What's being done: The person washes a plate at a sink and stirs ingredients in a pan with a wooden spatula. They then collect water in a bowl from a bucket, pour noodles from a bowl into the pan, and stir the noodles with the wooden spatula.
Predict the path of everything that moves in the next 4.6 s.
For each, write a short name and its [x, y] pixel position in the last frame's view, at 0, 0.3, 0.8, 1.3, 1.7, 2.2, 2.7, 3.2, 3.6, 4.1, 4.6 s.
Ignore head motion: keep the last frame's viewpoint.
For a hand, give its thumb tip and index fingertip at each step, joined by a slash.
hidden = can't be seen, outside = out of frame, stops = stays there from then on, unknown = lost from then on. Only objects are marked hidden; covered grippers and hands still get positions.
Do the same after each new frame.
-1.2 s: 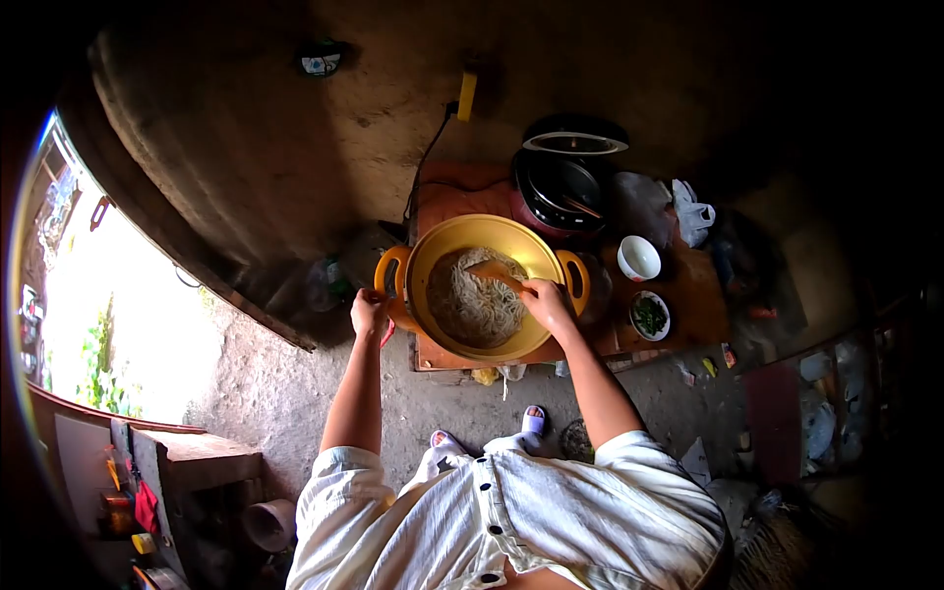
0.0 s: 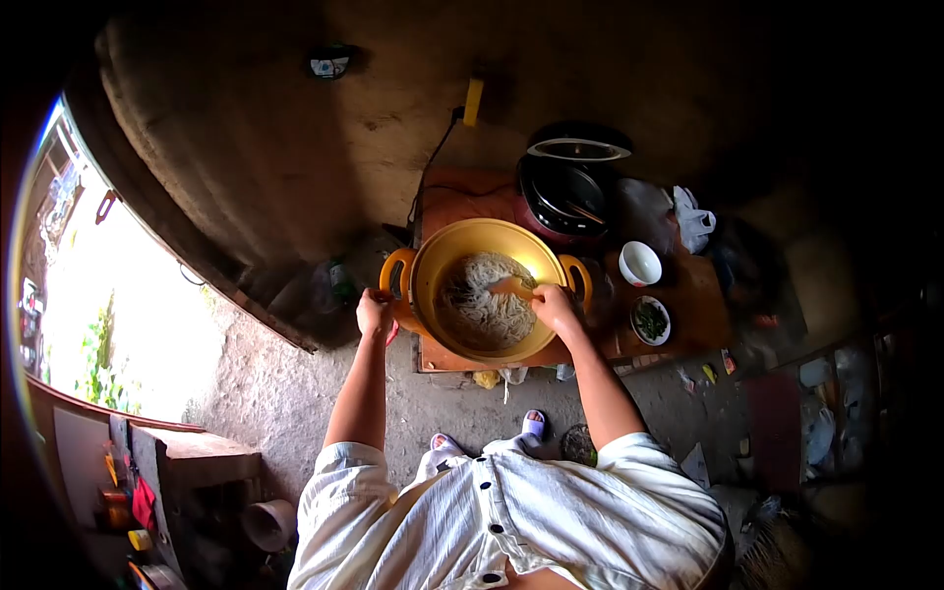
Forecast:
wooden spatula: [521, 291] [509, 301] [519, 294] [516, 311] [523, 300] [527, 335] [550, 336] stops
left hand: [391, 297]/[382, 297] [392, 297]/[382, 296] [393, 297]/[383, 296] [393, 298]/[383, 297] [393, 297]/[382, 298] [391, 297]/[382, 298] [391, 299]/[379, 303] [507, 238]/[499, 236] [544, 202]/[537, 204] [544, 190]/[537, 195] [542, 183]/[537, 184]
right hand: [527, 302]/[529, 293] [523, 308]/[523, 301] [530, 307]/[529, 301] [531, 325]/[533, 316] [534, 317]/[534, 314] [536, 352]/[543, 336] [598, 303]/[598, 309] [633, 196]/[630, 215] [598, 196]/[599, 195] [594, 195]/[597, 193] [598, 187]/[601, 186]

